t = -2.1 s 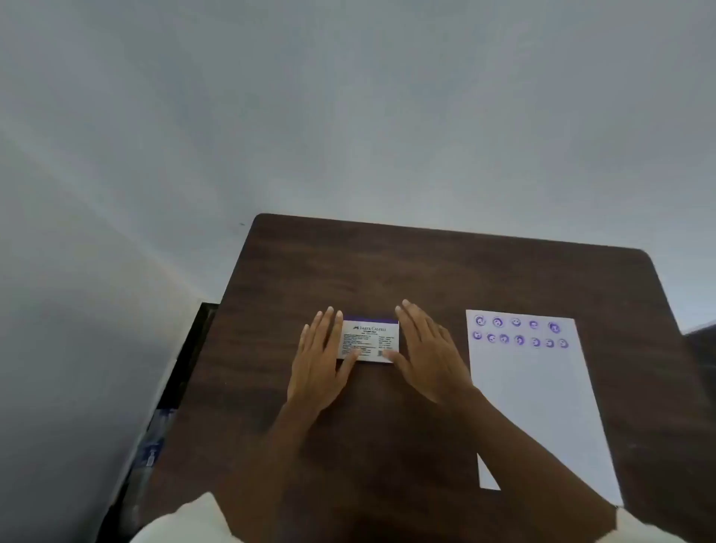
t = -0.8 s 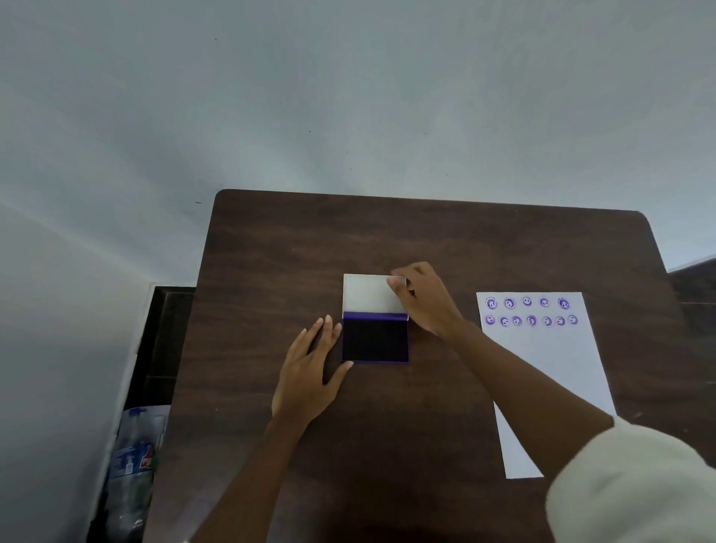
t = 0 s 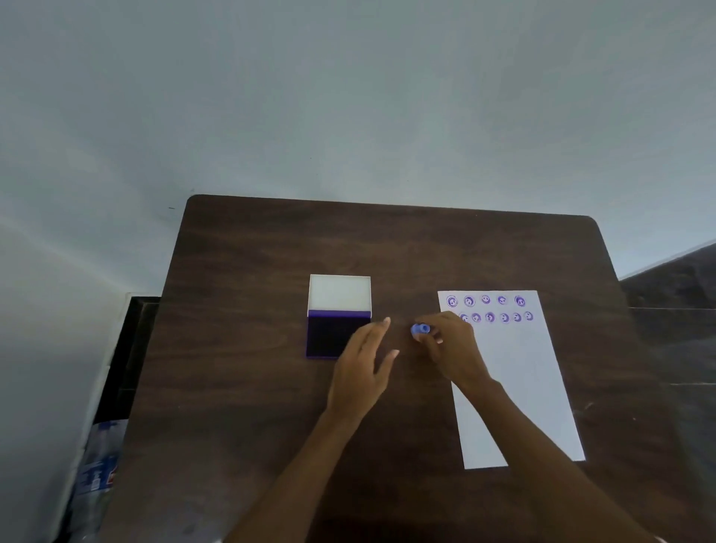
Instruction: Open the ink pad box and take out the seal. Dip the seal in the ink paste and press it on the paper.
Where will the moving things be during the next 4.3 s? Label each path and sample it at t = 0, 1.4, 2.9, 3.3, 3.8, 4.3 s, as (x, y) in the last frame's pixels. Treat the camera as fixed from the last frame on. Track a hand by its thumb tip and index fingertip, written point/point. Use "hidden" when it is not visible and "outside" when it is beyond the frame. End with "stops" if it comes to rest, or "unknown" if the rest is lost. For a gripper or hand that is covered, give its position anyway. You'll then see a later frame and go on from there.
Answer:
small blue seal stamp: (422, 330) (438, 325) (340, 328) (323, 332) (324, 333) (346, 339)
left hand: (397, 351)/(387, 318) (404, 342)/(398, 329) (333, 354)/(303, 317) stops
right hand: (418, 329)/(419, 323) (436, 323)/(435, 318) (345, 335)/(337, 320) (333, 352)/(321, 332) (329, 343)/(318, 326) (352, 353)/(338, 333)

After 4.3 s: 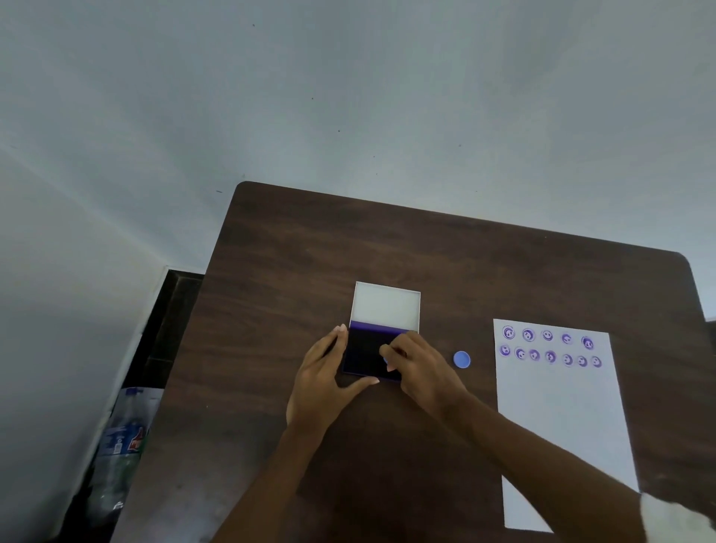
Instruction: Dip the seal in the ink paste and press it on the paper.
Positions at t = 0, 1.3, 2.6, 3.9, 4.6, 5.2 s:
small blue seal stamp: (388, 359) (515, 371) (505, 370) (386, 359) (376, 358) (544, 383)
left hand: (372, 375)/(340, 328) (509, 446)/(498, 401) (509, 446)/(496, 404) (358, 384)/(325, 339) (362, 379)/(339, 342) (495, 440)/(494, 398)
right hand: (392, 376)/(380, 352) (514, 379)/(518, 362) (505, 392)/(505, 368) (388, 368)/(382, 351) (380, 372)/(371, 349) (540, 391)/(547, 376)

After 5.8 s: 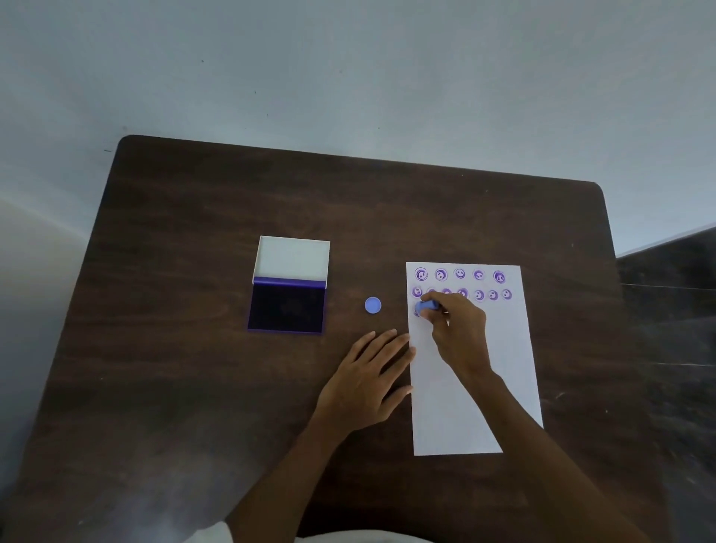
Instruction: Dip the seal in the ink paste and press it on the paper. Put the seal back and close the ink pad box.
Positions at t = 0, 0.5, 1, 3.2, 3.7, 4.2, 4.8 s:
small blue seal stamp: (425, 307) (421, 310) (418, 312) (377, 304) (379, 304) (389, 294) (376, 296)
left hand: (409, 385)/(410, 348) (410, 386)/(410, 349) (410, 387)/(410, 351) (380, 319)/(349, 288) (381, 326)/(354, 289) (382, 327)/(359, 296) (383, 325)/(360, 292)
right hand: (426, 311)/(425, 304) (424, 324)/(422, 303) (419, 333)/(420, 309) (372, 317)/(384, 300) (372, 306)/(386, 296) (384, 298)/(390, 289) (374, 307)/(381, 292)

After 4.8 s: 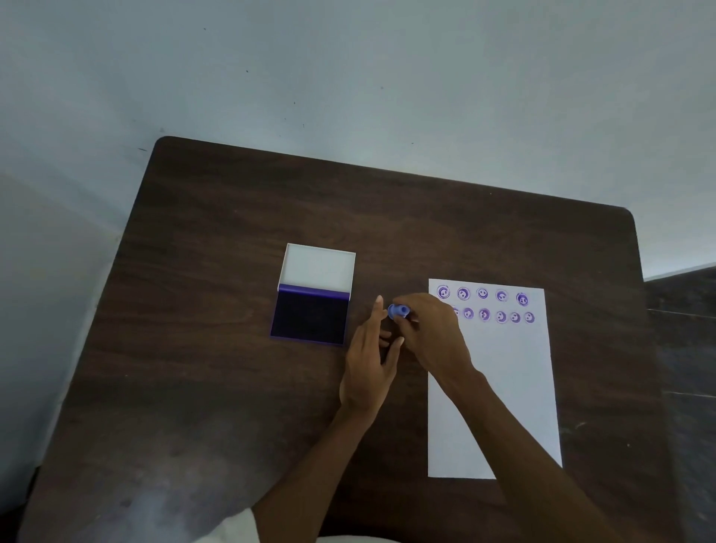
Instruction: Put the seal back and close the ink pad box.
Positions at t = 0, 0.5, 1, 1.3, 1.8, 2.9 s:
purple ink pad box with white lid: (314, 293) (314, 293) (314, 293) (314, 293) (314, 294) (312, 317)
small blue seal stamp: (398, 311) (396, 312) (397, 321) (391, 326) stops
left hand: (403, 342)/(382, 306) (402, 344)/(382, 309) (388, 343)/(379, 309) (278, 293)/(279, 274) (276, 270)/(277, 263) (277, 337)/(275, 307)
right hand: (395, 322)/(402, 307) (393, 319)/(400, 308) (389, 321)/(395, 316) (389, 311)/(400, 287) (341, 278)/(359, 264) (340, 354)/(343, 326)

